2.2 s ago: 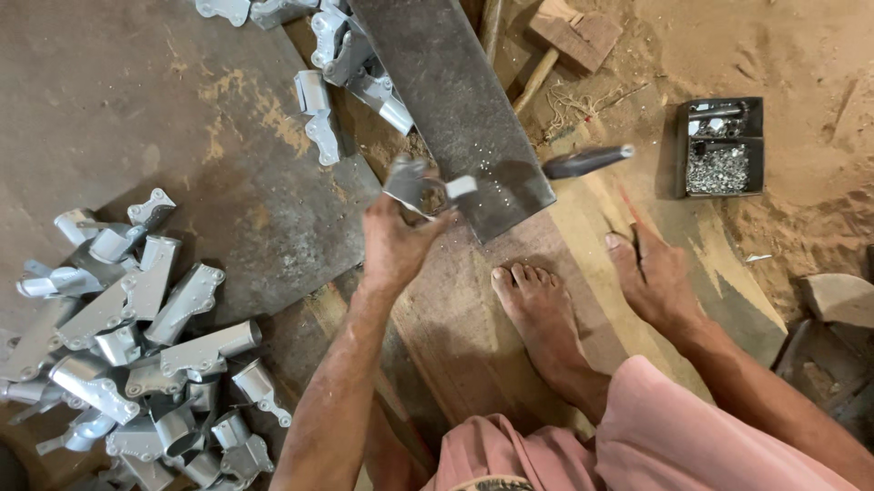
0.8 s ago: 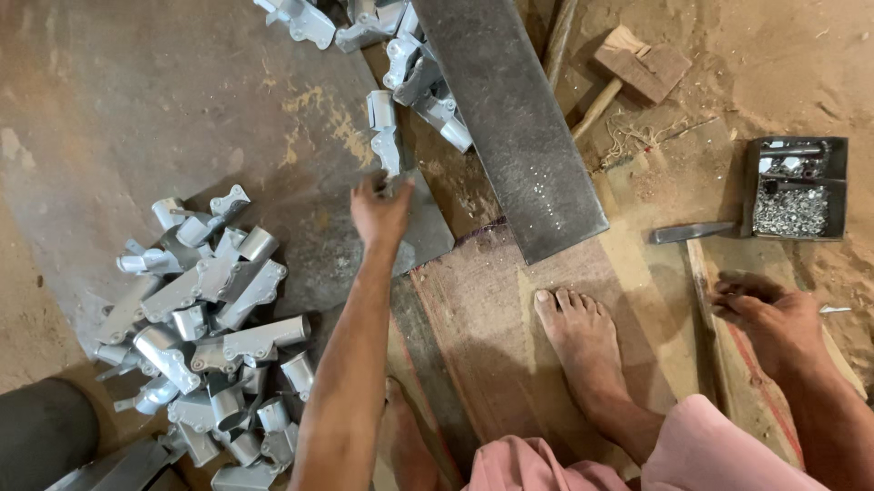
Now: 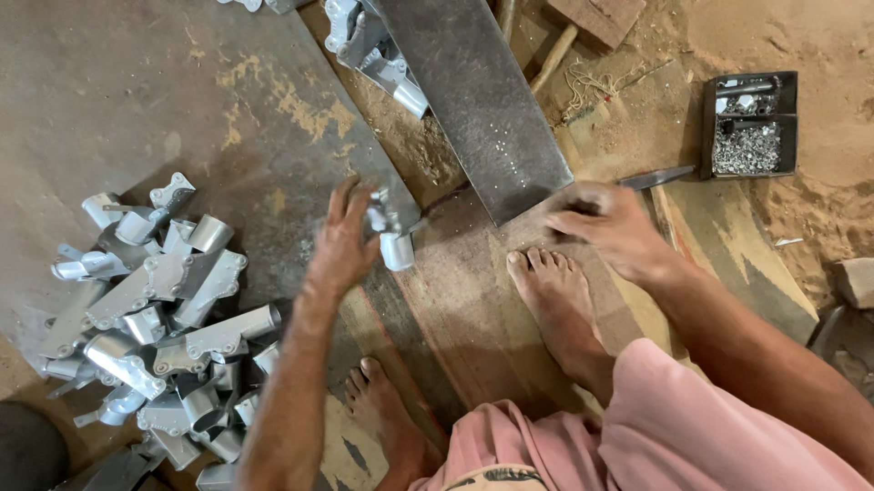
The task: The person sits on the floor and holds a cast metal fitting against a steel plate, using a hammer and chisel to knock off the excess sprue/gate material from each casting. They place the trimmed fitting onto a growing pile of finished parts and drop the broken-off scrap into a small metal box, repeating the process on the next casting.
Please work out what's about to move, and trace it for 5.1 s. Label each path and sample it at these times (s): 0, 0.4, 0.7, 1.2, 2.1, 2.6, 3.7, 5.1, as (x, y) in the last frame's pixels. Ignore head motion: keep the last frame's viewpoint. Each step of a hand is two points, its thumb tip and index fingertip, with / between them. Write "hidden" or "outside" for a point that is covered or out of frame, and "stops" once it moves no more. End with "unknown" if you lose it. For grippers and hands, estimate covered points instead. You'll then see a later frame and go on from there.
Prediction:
steel hammer with wooden handle: (662, 207) (662, 207) (662, 207) (666, 217) (548, 231) (541, 215) (574, 204) (653, 206)
silver metal fitting: (391, 232) (413, 211) (411, 220) (466, 217) (470, 214) (472, 212) (457, 202) (248, 270)
left hand: (386, 236)/(370, 194) (434, 248)/(410, 223) (452, 241)/(429, 209) (479, 239)/(477, 213) (479, 235)/(472, 202) (476, 229)/(471, 202) (465, 220)/(437, 188) (195, 162)/(162, 120)
right hand: (553, 218)/(550, 212) (495, 204)/(498, 190) (524, 186)/(523, 186) (672, 258)/(696, 252) (601, 275)/(613, 260) (594, 264)/(612, 257) (600, 245)/(614, 235) (543, 267)/(547, 256)

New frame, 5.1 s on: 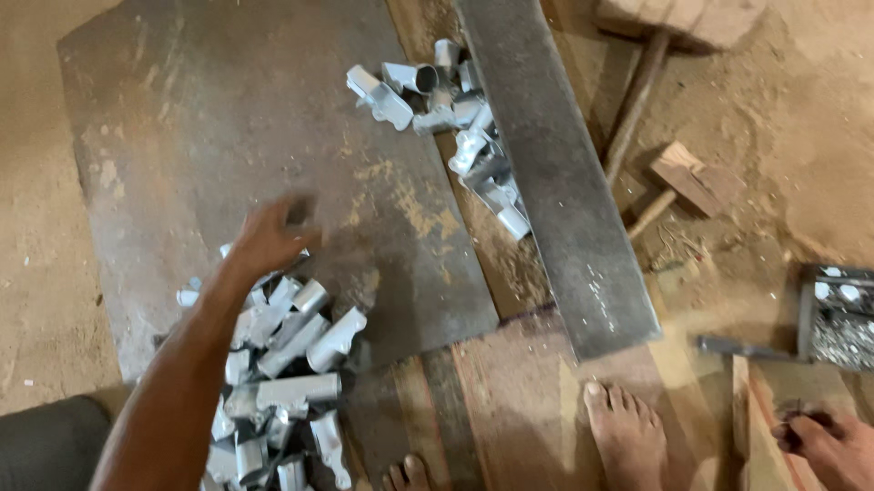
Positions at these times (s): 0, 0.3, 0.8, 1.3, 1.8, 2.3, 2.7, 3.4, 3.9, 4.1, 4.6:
silver metal fitting: (380, 97) (381, 103) (387, 151) (387, 151) (387, 151) (398, 170) (400, 225) (525, 307) (541, 312) (536, 307) (545, 316)
left hand: (323, 236)/(308, 198) (369, 85)/(327, 63) (317, 155)/(316, 158) (154, 192)/(97, 134) (357, 183)/(355, 144) (386, 198)/(385, 155) (425, 247)/(403, 233) (542, 327)/(534, 293) (550, 329)/(546, 302) (552, 328)/(545, 301) (560, 336)/(556, 310)
right hand: (609, 402)/(614, 391) (599, 415)/(598, 384) (662, 417)/(667, 405) outside (759, 404)/(745, 387) (582, 342)/(589, 334) (677, 347)/(684, 359) (620, 286)/(628, 281) (618, 286)/(628, 286) (604, 324)/(615, 320) (663, 333)/(669, 334)

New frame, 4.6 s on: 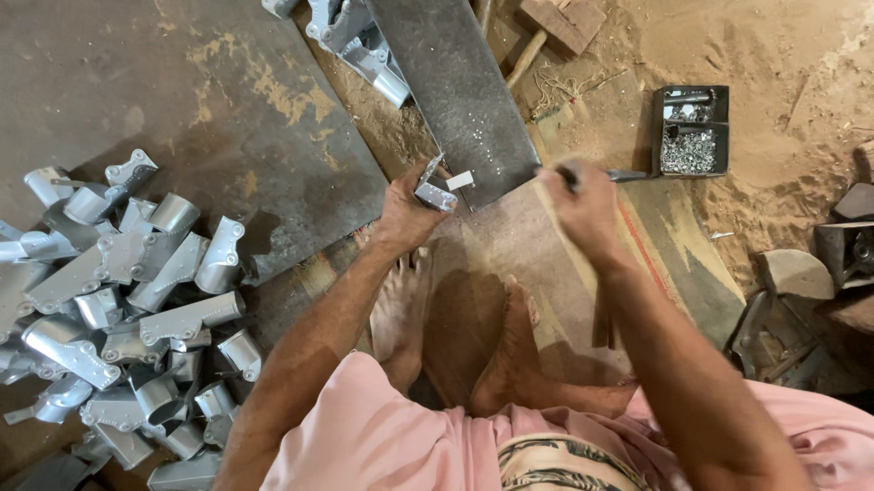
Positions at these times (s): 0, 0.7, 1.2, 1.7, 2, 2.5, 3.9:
steel hammer with wooden handle: (619, 184) (605, 198) (512, 212) (529, 210) (507, 210) (580, 259) (700, 94)
silver metal fitting: (437, 187) (446, 192) (447, 192) (444, 193) (443, 195) (440, 197) (110, 247)
left hand: (454, 204)/(446, 180) (457, 210)/(441, 171) (461, 210)/(446, 174) (458, 208)/(446, 182) (455, 205)/(441, 173) (453, 209)/(436, 179) (175, 237)/(183, 236)
right hand: (543, 180)/(548, 181) (620, 271)/(618, 286) (550, 274)/(567, 276) (552, 271)/(566, 271) (553, 275)/(563, 286) (563, 269)/(564, 259) (631, 100)/(617, 121)

